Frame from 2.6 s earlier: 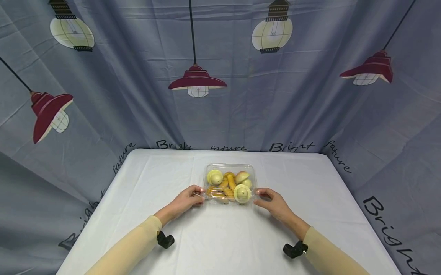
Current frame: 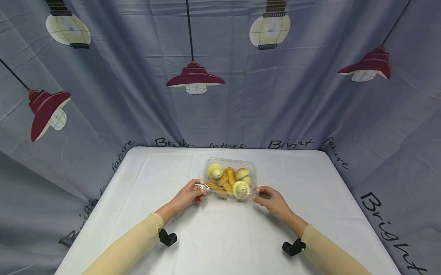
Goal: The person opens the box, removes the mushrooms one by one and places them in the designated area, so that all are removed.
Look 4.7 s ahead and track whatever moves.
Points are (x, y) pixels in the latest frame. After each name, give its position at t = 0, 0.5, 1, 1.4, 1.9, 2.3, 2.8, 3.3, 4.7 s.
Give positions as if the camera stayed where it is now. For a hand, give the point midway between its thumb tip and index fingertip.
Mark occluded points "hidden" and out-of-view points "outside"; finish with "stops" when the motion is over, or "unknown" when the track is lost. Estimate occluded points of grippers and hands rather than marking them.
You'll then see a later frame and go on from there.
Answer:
left hand: (208, 188) (207, 191) (205, 189) (204, 181) (206, 183) (206, 182) (206, 181) (207, 181) (203, 180)
right hand: (259, 196) (258, 196) (255, 197) (255, 197) (254, 196) (254, 196) (256, 195) (263, 183) (259, 171)

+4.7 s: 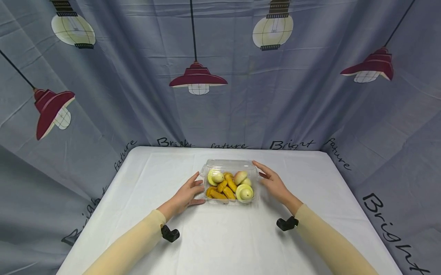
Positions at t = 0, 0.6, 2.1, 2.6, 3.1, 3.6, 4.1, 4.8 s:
right hand: (261, 171) (262, 165) (262, 158) (262, 160) (262, 162) (265, 163) (266, 159) (249, 160)

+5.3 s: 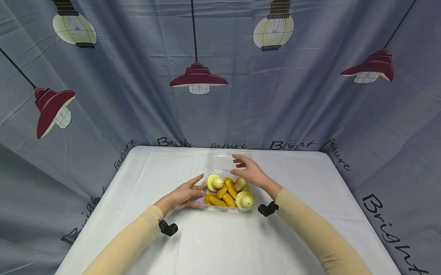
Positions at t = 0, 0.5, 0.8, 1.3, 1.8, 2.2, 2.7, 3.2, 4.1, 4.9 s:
pale mushroom with reddish cap: (216, 183) (216, 183) (216, 183) (216, 183) (216, 183) (216, 183) (215, 183) (214, 183) (215, 183) (223, 172)
right hand: (235, 162) (228, 166) (226, 168) (219, 172) (216, 177) (215, 178) (215, 180) (215, 183) (214, 184) (226, 172)

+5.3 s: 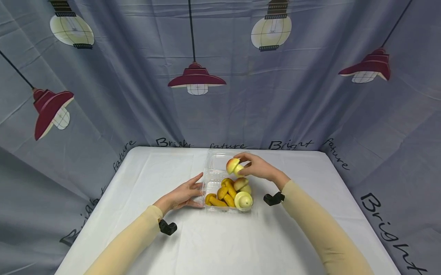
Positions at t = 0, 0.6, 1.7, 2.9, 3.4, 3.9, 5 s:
pale mushroom with reddish cap: (234, 167) (255, 162) (276, 161) (276, 166) (274, 166) stops
right hand: (239, 166) (261, 161) (283, 159) (283, 165) stops

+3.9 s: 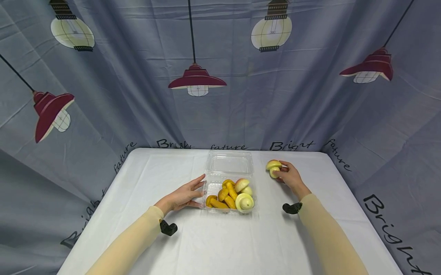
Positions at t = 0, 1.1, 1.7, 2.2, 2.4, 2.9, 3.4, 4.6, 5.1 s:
right hand: (282, 167) (282, 167) (292, 162) (287, 156) (281, 156) (267, 160) (254, 173) (245, 198) (244, 200)

